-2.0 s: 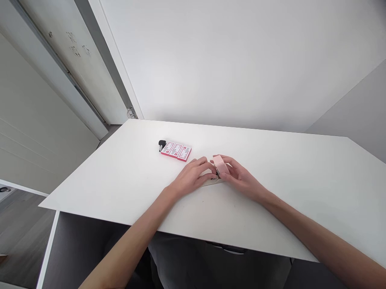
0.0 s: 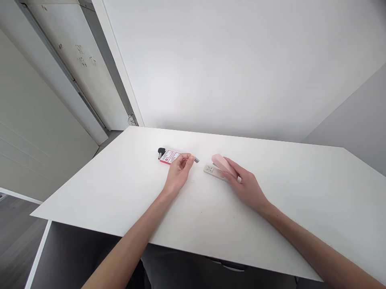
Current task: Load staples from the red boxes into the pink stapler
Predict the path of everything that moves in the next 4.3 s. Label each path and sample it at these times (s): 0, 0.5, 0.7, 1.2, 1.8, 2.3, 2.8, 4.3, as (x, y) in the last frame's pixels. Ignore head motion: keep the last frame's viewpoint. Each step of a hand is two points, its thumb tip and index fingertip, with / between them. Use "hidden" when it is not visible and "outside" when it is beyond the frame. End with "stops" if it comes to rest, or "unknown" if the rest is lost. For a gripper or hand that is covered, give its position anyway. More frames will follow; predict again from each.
pink and cream stapler: (220, 168) (217, 171) (217, 170) (214, 174) (213, 172) (162, 174) (151, 174) (151, 174)
red and white staple box: (184, 161) (184, 161) (184, 161) (184, 161) (184, 161) (184, 161) (184, 161) (207, 175)
silver strip of staples: (196, 160) (214, 179) (217, 176) (225, 169) (233, 161) (234, 164) (232, 166) (218, 181)
left hand: (195, 156)/(194, 163) (216, 175)/(213, 181) (219, 178)/(216, 184) (212, 174)/(207, 162) (208, 184)/(218, 165) (154, 180)/(160, 163) (180, 186)/(190, 173) (210, 182)/(205, 164)
right hand: (226, 171)/(222, 160) (217, 188)/(218, 182) (217, 186)/(216, 185) (227, 172)/(224, 177) (236, 161)/(233, 166) (235, 162)/(233, 168) (234, 163)/(233, 170) (222, 178)/(221, 184)

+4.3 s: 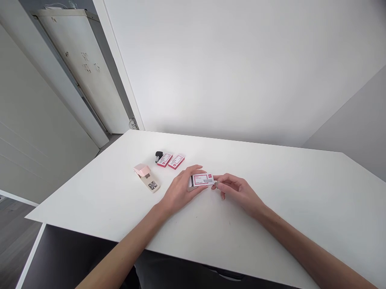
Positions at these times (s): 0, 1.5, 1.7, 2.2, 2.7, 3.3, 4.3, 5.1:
red and white staple box: (202, 180) (216, 190) (216, 191) (219, 191) (218, 193) (206, 182) hidden (175, 166)
left hand: (206, 186)/(202, 168) (211, 196)/(208, 185) (212, 198)/(210, 186) (212, 198)/(210, 186) (216, 202)/(217, 190) (208, 188)/(200, 182) (183, 171)/(189, 166) (184, 193)/(179, 196)
right hand: (218, 182)/(217, 189) (214, 188)/(212, 192) (214, 189)/(213, 192) (220, 178)/(216, 180) (216, 181)/(212, 183) (224, 175)/(223, 172) (224, 181)/(222, 176) (240, 182)/(250, 181)

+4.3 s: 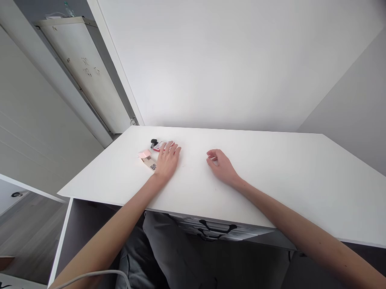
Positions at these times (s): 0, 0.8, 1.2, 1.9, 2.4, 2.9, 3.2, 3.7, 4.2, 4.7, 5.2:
pink and cream stapler: (148, 159) (148, 159) (148, 159) (148, 159) (148, 159) (148, 159) (148, 159) (148, 159) (149, 159) (150, 159) (169, 144)
left hand: (176, 154)/(181, 151) (178, 171)/(173, 172) (179, 172)/(173, 172) (178, 172)/(174, 173) (176, 172)/(174, 174) (176, 172)/(174, 173) (176, 172)/(173, 174) (176, 171)/(174, 177) (156, 152)/(151, 144) (147, 151)/(146, 146) (152, 139)/(157, 137)
right hand: (209, 159)/(208, 156) (223, 161)/(231, 158) (220, 162)/(227, 159) (217, 163)/(225, 161) (216, 164)/(224, 162) (215, 164)/(223, 163) (215, 163)/(222, 163) (214, 163)/(221, 163) (213, 163)/(221, 164) (213, 162)/(221, 163) (207, 159)/(217, 162)

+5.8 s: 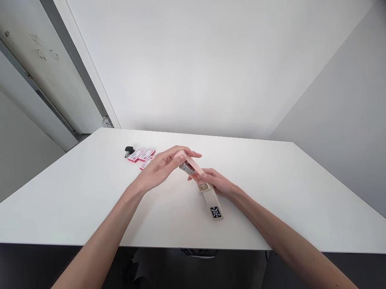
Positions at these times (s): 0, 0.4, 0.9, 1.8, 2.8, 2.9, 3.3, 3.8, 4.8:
pink and cream stapler: (202, 183) (195, 172) (204, 163) (200, 167) (186, 170) stops
red and white staple box: (147, 164) (147, 164) (147, 164) (147, 164) (156, 160) (152, 162) (151, 163) (157, 158) (151, 156)
left hand: (187, 154)/(196, 161) (192, 147)/(188, 146) (206, 155)/(203, 159) (195, 157)/(193, 162) (162, 158)/(162, 157) (157, 160)/(154, 155) (157, 163)/(148, 159) (159, 158)/(155, 155) (148, 150)/(147, 153)
right hand: (199, 173)/(192, 182) (197, 166)/(192, 169) (192, 167)/(195, 174) (190, 170)/(194, 180) (191, 170)/(193, 176) (194, 166)/(196, 168) (207, 155)/(208, 161) (210, 157)/(209, 164) (209, 160)/(210, 168)

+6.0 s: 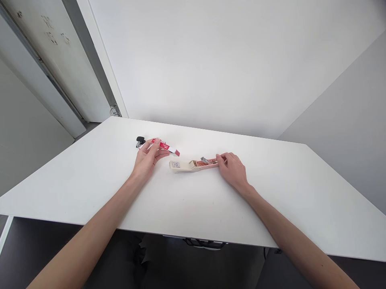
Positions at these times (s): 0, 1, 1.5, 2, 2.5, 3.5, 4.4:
pink and cream stapler: (194, 165) (205, 164) stops
red and white staple box: (163, 147) (178, 169) (177, 166) (177, 168) (164, 165) (138, 161) (138, 161)
silver strip of staples: hidden hidden hidden hidden (173, 154) (167, 151) (199, 171)
left hand: (160, 138)/(162, 143) (176, 152)/(175, 160) (174, 152)/(174, 158) (179, 155)/(175, 163) (168, 155)/(164, 162) (171, 152)/(169, 153) (204, 165)/(200, 170)
right hand: (218, 156)/(219, 163) (192, 184)/(191, 181) (195, 179)/(195, 177) (193, 189)/(187, 186) (197, 188)/(192, 189) (197, 184)/(193, 188) (202, 174)/(201, 171)

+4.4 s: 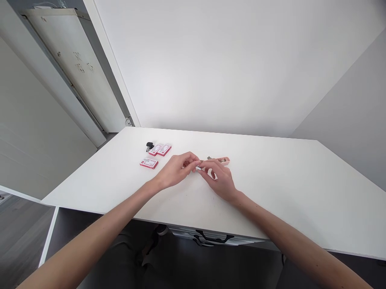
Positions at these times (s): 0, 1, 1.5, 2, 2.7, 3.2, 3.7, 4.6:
pink and cream stapler: (212, 161) (199, 165) (197, 165) (196, 165) (194, 166) (194, 165) (197, 165) (192, 160)
silver strip of staples: (198, 168) (208, 156) (210, 156) (205, 159) (203, 160) (204, 160) hidden hidden
left hand: (200, 162)/(199, 167) (188, 161)/(187, 161) (183, 164)/(184, 164) (182, 163)/(182, 164) (180, 164)/(181, 164) (180, 163)/(180, 163) (179, 162)/(179, 162) (181, 160)/(179, 158)
right hand: (201, 171)/(200, 168) (209, 160)/(209, 158) (212, 158)/(209, 156) (210, 161)/(206, 160) (210, 161)/(204, 162) (208, 162)/(203, 159) (219, 150)/(217, 154) (211, 152)/(210, 148)

